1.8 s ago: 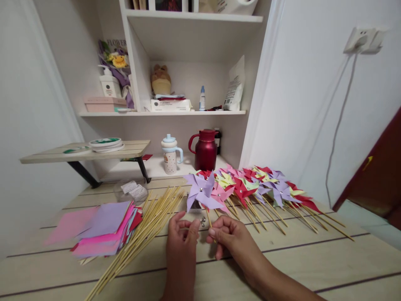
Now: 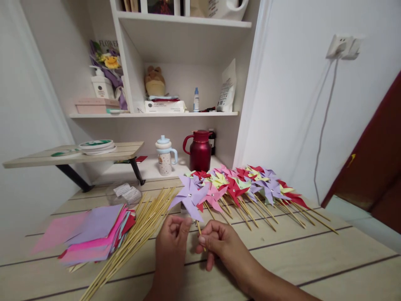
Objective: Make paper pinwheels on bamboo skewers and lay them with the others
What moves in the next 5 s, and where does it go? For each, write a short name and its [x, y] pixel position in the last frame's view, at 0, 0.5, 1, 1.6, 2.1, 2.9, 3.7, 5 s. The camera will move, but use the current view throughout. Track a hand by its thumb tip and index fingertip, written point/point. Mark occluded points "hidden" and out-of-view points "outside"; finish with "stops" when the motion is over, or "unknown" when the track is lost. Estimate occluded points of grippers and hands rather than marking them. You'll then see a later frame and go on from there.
purple paper pinwheel on a skewer: [190, 199] [187, 201] [187, 202] [192, 196] [217, 176] [253, 181] [304, 180] [292, 187]
left hand: [191, 215]/[185, 224] [193, 219]/[190, 223] [186, 216]/[183, 219] [184, 215]/[181, 213] [171, 212]/[174, 212] [173, 212]/[176, 213] [177, 213]/[178, 215] [186, 216]/[185, 221]
right hand: [197, 237]/[203, 240] [196, 241]/[201, 246] [196, 241]/[201, 246] [199, 234]/[204, 239] [217, 206]/[221, 213] [262, 211]/[271, 218] [313, 204]/[317, 213] [312, 208]/[310, 211]

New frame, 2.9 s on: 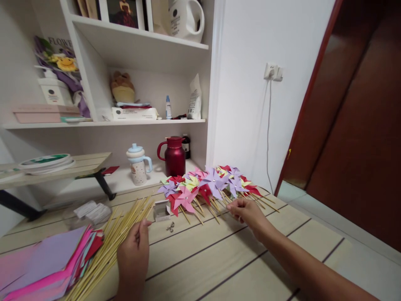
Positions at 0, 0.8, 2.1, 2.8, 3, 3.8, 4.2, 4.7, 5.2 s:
purple paper pinwheel on a skewer: [214, 183] [252, 177] [247, 183] [249, 188] stops
left hand: [145, 225]/[150, 225] [150, 225]/[152, 227] [159, 226]/[160, 231] [157, 225]/[158, 229] [150, 224]/[155, 227] [130, 229]/[140, 225] [69, 220]/[81, 213] [55, 271]/[62, 255] [60, 274]/[65, 262]
right hand: [226, 207]/[233, 212] [263, 194]/[266, 201] [264, 197]/[263, 200] [272, 189]/[269, 194] [266, 181]/[259, 181] unknown

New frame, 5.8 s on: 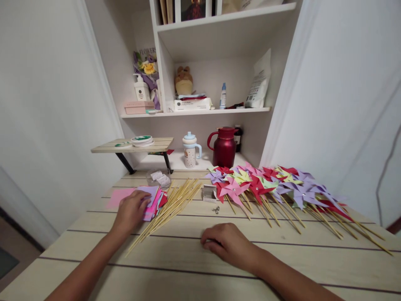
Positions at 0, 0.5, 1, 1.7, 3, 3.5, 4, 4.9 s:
purple paper square with slits: [147, 195] hidden hidden [146, 195] [141, 174] [152, 175] [227, 198] [241, 184]
right hand: [206, 244]/[203, 248] [206, 244]/[202, 248] [206, 245]/[203, 249] [206, 245]/[202, 248] [215, 233]/[212, 241] [211, 222]/[210, 226] [235, 193]/[216, 203] [245, 188]/[242, 187]

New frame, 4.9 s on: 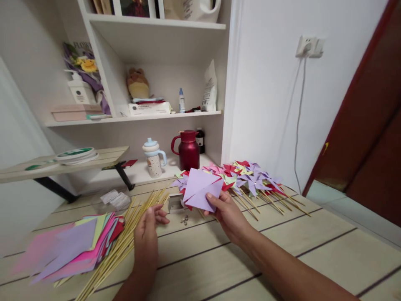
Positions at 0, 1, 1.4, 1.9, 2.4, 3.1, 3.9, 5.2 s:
purple paper square with slits: [202, 190] [189, 211] [185, 220] [182, 218] [171, 214] [174, 214] [177, 214] [180, 215]
left hand: [152, 207]/[162, 207] [177, 215]/[183, 218] [181, 215]/[189, 212] [178, 215]/[180, 208] [165, 210]/[164, 201] [167, 211]/[168, 202] [168, 209]/[172, 200] [177, 211]/[185, 209]
right hand: [207, 193]/[204, 192] [195, 212]/[194, 203] [192, 216]/[191, 213] [195, 211]/[196, 197] [192, 229]/[184, 208] [194, 227]/[180, 221] [195, 225]/[183, 219] [190, 220]/[194, 226]

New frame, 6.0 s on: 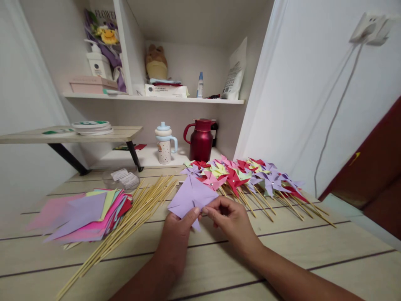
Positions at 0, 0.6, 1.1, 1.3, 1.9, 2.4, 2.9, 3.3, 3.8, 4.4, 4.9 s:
purple paper square with slits: [193, 198] [192, 199] [198, 202] [198, 202] [208, 218] [219, 190] [211, 203] [207, 203] [206, 203] [208, 201] [206, 204]
left hand: [200, 207]/[200, 205] [199, 207]/[200, 203] [204, 212]/[202, 213] [203, 213]/[200, 207] [204, 217]/[200, 193] [199, 206]/[190, 194] [212, 211]/[217, 219] [207, 211]/[208, 223] [207, 210]/[207, 219] [209, 211]/[208, 207] [206, 209]/[207, 209]
right hand: [203, 208]/[205, 216] [202, 209]/[204, 217] [215, 197]/[221, 176] [211, 206]/[214, 176] [206, 220]/[210, 214] [220, 190]/[219, 184] [213, 202]/[210, 196] [216, 196]/[208, 197] [214, 197]/[207, 201] [208, 205]/[206, 199] [207, 209]/[203, 202]

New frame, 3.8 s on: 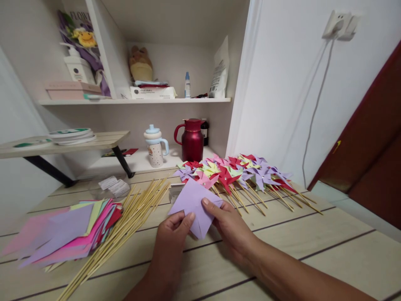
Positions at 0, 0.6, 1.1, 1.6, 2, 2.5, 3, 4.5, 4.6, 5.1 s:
purple paper square with slits: [196, 206] [199, 203] [197, 206] [180, 202] [182, 203] [184, 202] [185, 200] [187, 204] stops
left hand: [198, 213]/[199, 222] [200, 213]/[199, 209] [197, 212]/[199, 211] [178, 206]/[182, 207] [179, 204]/[184, 207] [183, 207]/[186, 211] [185, 211]/[187, 211] [188, 210]/[192, 216] [189, 211]/[191, 217] [187, 210]/[187, 219]
right hand: [203, 199]/[198, 204] [198, 207]/[196, 201] [197, 212]/[193, 205] [199, 213]/[198, 188] [198, 216]/[193, 217] [194, 216]/[194, 218] [194, 214]/[198, 221] [197, 215]/[204, 224] [196, 215]/[203, 224] [215, 192]/[216, 175]

